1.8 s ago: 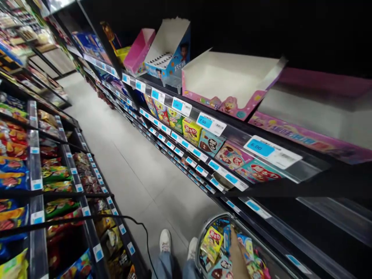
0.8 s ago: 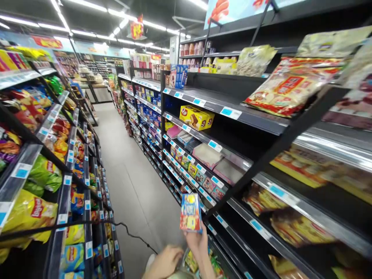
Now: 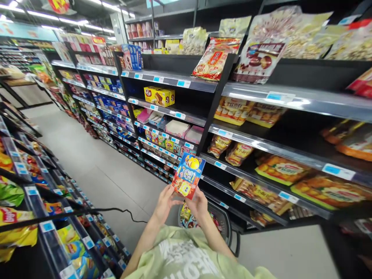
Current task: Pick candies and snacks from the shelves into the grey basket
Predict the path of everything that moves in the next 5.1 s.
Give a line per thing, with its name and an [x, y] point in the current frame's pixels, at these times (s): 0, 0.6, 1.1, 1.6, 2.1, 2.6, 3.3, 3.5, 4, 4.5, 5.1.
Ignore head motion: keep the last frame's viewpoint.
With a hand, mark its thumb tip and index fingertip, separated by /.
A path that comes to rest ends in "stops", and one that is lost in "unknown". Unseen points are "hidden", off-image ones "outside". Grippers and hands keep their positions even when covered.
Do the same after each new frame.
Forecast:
blue and red biscuit box: [188, 176] [196, 178] [187, 188] [175, 181] [185, 185] [172, 187] stops
left hand: [174, 187]/[180, 185] [190, 203]/[190, 199] [176, 194]/[176, 190] [174, 193]/[167, 188] [180, 199]/[170, 183] [164, 190]/[163, 182] [164, 191]/[163, 184] stops
right hand: [195, 187]/[188, 177] [193, 193]/[191, 183] [193, 193]/[190, 189] [175, 207]/[187, 183] [198, 194]/[182, 194] [179, 203]/[177, 194] [183, 199]/[183, 193] stops

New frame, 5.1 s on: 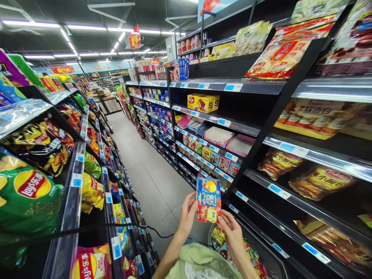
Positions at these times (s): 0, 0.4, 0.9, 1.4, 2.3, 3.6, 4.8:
blue and red biscuit box: [209, 200] [210, 200] [217, 202] [216, 201] [216, 201] [214, 212] [214, 198]
left hand: [197, 200]/[197, 194] [207, 209]/[202, 198] [209, 211]/[203, 194] [208, 209]/[202, 194] [208, 209]/[202, 193] [217, 226]/[204, 195] [208, 211]/[202, 196]
right hand: [219, 218]/[219, 210] [211, 220]/[217, 202] [231, 212]/[214, 210] [232, 211]/[213, 209] [231, 211]/[213, 208] [217, 227]/[219, 204] [221, 214]/[216, 209]

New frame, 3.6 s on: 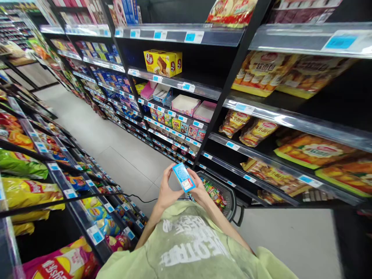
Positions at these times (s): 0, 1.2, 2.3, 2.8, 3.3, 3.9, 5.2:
blue and red biscuit box: [184, 177] [183, 166] [187, 167] [195, 164] [195, 164] [194, 166] [153, 157]
left hand: [186, 188]/[173, 166] [178, 179]/[171, 168] [186, 184]/[185, 174] [190, 190]/[196, 190] [190, 190]/[196, 188] [187, 187]/[191, 178] [150, 159]/[149, 154]
right hand: [187, 188]/[187, 170] [189, 178]/[185, 174] [185, 186]/[184, 171] [209, 175]/[190, 171] [209, 175]/[189, 171] [198, 184]/[189, 172] [157, 156]/[159, 148]

